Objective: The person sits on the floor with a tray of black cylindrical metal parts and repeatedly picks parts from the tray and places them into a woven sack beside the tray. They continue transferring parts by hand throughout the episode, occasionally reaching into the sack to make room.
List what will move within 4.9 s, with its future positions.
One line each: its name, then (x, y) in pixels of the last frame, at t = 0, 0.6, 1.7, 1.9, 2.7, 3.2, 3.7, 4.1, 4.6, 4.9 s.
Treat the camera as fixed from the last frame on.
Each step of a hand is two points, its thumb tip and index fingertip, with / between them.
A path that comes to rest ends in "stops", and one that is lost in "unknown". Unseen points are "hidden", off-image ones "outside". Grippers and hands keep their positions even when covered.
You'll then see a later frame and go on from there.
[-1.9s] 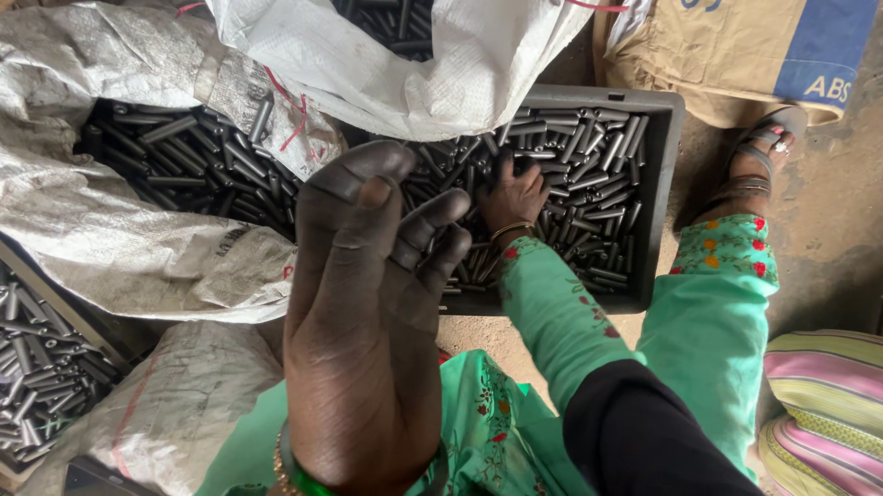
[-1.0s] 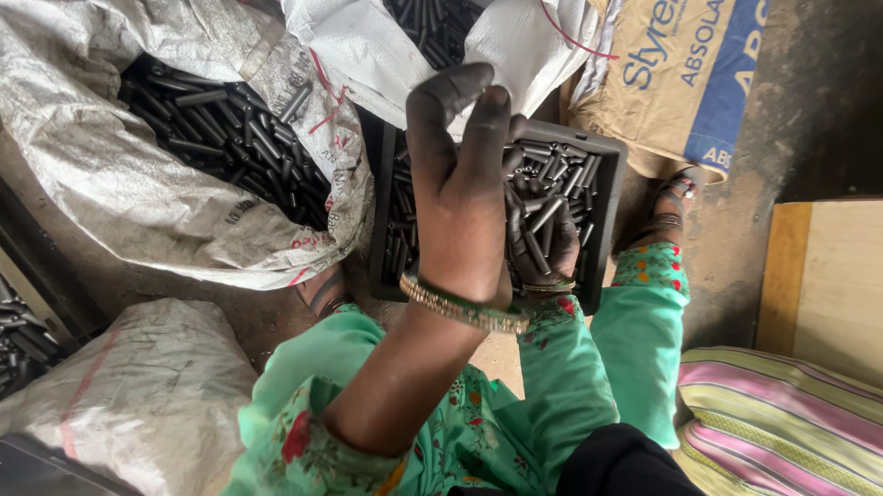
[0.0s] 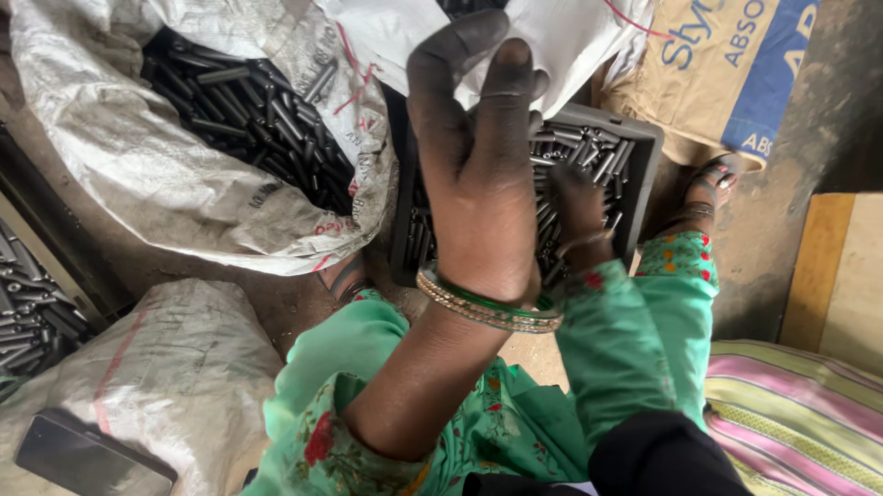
handful of black metal cylinders: hidden hidden (564, 193) (575, 179) hidden hidden hidden hidden hidden hidden
handful of black metal cylinders: hidden hidden hidden hidden hidden hidden hidden (492, 195) (543, 198) (576, 188)
left hand: (508, 62)/(494, 42) (620, 130)/(601, 104) (450, 224)/(453, 208) (476, 211)/(465, 208) (462, 223)/(457, 212) (417, 256)/(418, 250) (422, 252)/(420, 239) (436, 255)/(430, 241) (451, 240)/(447, 234) (464, 236)/(466, 230)
right hand: (545, 177)/(548, 171) (470, 236)/(493, 192) (609, 183)/(572, 166) (649, 159)/(587, 137) (513, 216)/(558, 191) (446, 215)/(510, 185) (463, 189)/(526, 181) (473, 198)/(506, 190) (557, 189)/(549, 177) (622, 174)/(587, 173)

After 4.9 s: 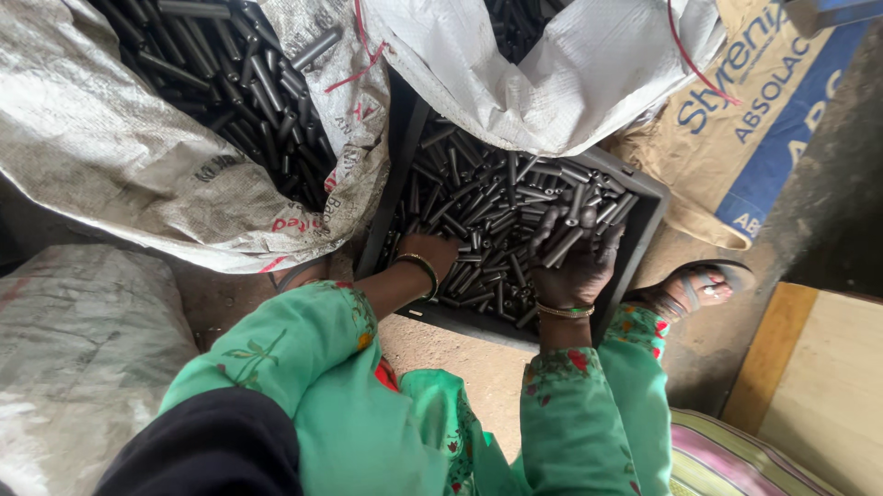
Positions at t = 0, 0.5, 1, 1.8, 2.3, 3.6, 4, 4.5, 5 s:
handful of black metal cylinders: (571, 231) (656, 130) hidden hidden hidden hidden hidden hidden hidden
left hand: (440, 253)/(442, 246) (546, 109)/(532, 90) (488, 202)/(486, 184) (413, 282)/(413, 278) (421, 291)/(423, 278) (469, 223)/(471, 212) (416, 276)/(415, 273) (408, 288)/(406, 288) (435, 302)/(418, 289)
right hand: (620, 228)/(587, 219) (747, 87)/(678, 96) (584, 207)/(597, 203) (440, 239)/(472, 229) (511, 219)/(510, 216) (531, 230)/(554, 202) (457, 314)/(466, 255) (437, 305)/(462, 249) (507, 259)/(502, 250)

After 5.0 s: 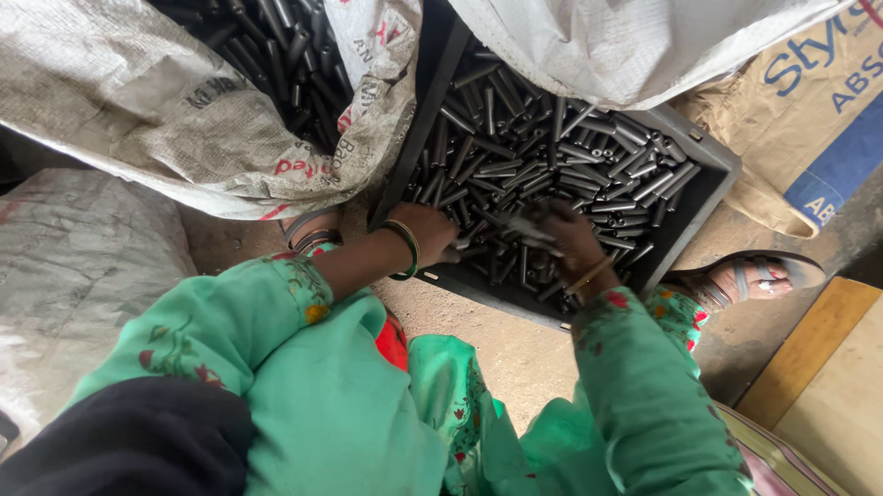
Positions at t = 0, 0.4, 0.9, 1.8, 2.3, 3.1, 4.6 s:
handful of black metal cylinders: (531, 231) (582, 234) hidden hidden hidden hidden hidden
left hand: (454, 260)/(438, 245) (505, 184)/(481, 182) (504, 170)/(477, 164) (458, 222)/(440, 207) (464, 213)/(446, 201) outside (440, 236)/(441, 234)
right hand: (537, 222)/(532, 211) (655, 221)/(599, 195) outside (463, 227)/(508, 198) (561, 213)/(551, 197) outside (506, 223)/(512, 206)

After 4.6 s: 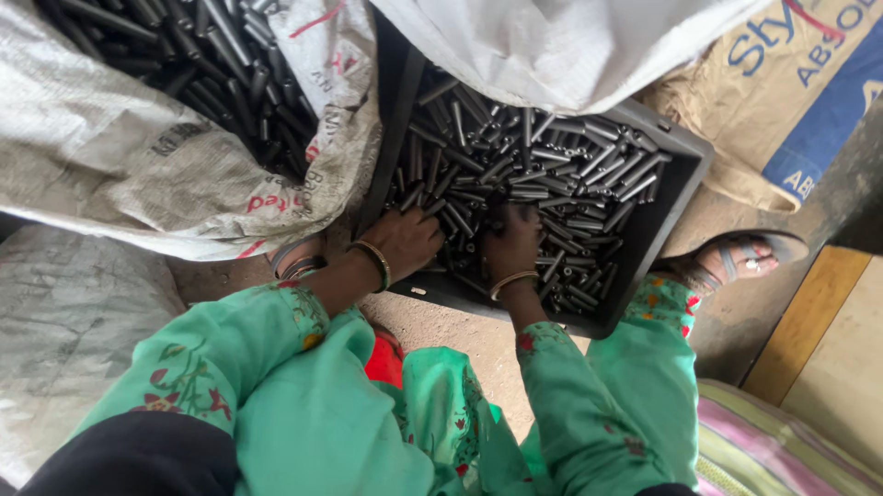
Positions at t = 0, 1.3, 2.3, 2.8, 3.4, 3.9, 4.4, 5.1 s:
handful of black metal cylinders: hidden hidden (549, 193) (574, 226) outside hidden hidden hidden
left hand: (427, 248)/(428, 245) (568, 44)/(570, 9) (439, 255)/(446, 248) (461, 265)/(467, 254) (449, 236)/(457, 221) (436, 242)/(446, 225) (429, 243)/(436, 228) (454, 233)/(456, 218)
right hand: (492, 227)/(496, 210) (815, 55)/(834, 0) (541, 187)/(543, 190) (651, 212)/(576, 171) outside (500, 222)/(546, 182) (482, 236)/(511, 207) (650, 224)/(587, 184)

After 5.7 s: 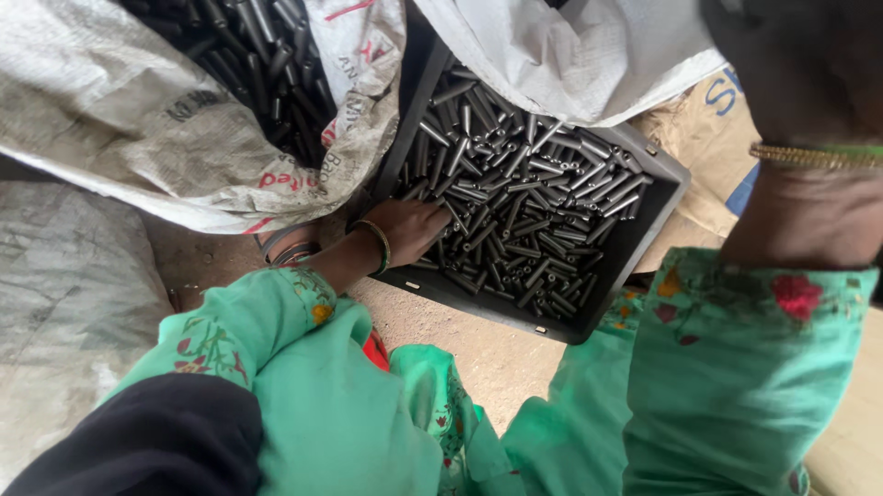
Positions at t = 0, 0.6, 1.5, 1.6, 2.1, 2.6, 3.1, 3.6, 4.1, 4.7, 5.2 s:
handful of black metal cylinders: hidden hidden (546, 240) (557, 244) (767, 26) hidden hidden hidden hidden hidden hidden
left hand: (432, 238)/(441, 218) (419, 240)/(420, 229) (447, 220)/(442, 196) (461, 212)/(453, 183) (458, 214)/(456, 187) (443, 227)/(441, 204) (425, 230)/(418, 211) (422, 235)/(422, 214) (452, 201)/(442, 185) unknown
right hand: outside (443, 219)/(503, 202) (593, 227)/(551, 200) (613, 230)/(562, 198) outside/(766, 14) (501, 200)/(545, 203) (436, 192)/(507, 178) (442, 201)/(504, 181) (583, 214)/(559, 206) outside (443, 238)/(512, 205)

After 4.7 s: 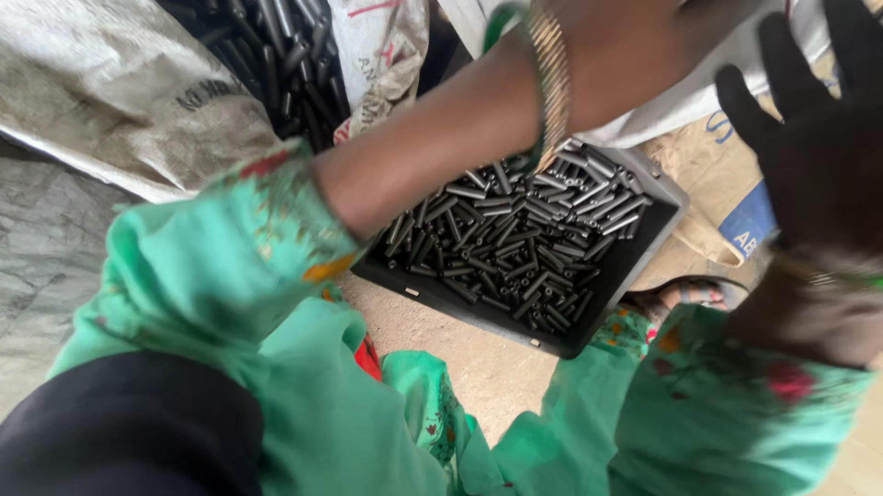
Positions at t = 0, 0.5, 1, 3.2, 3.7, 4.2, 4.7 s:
handful of black metal cylinders: hidden hidden hidden hidden hidden (554, 229) (591, 237)
right hand: outside/(852, 6) (439, 245)/(510, 217) (441, 210)/(496, 202) (570, 268)/(610, 243) (484, 283)/(534, 264) (537, 223)/(541, 223) (635, 206)/(606, 211)

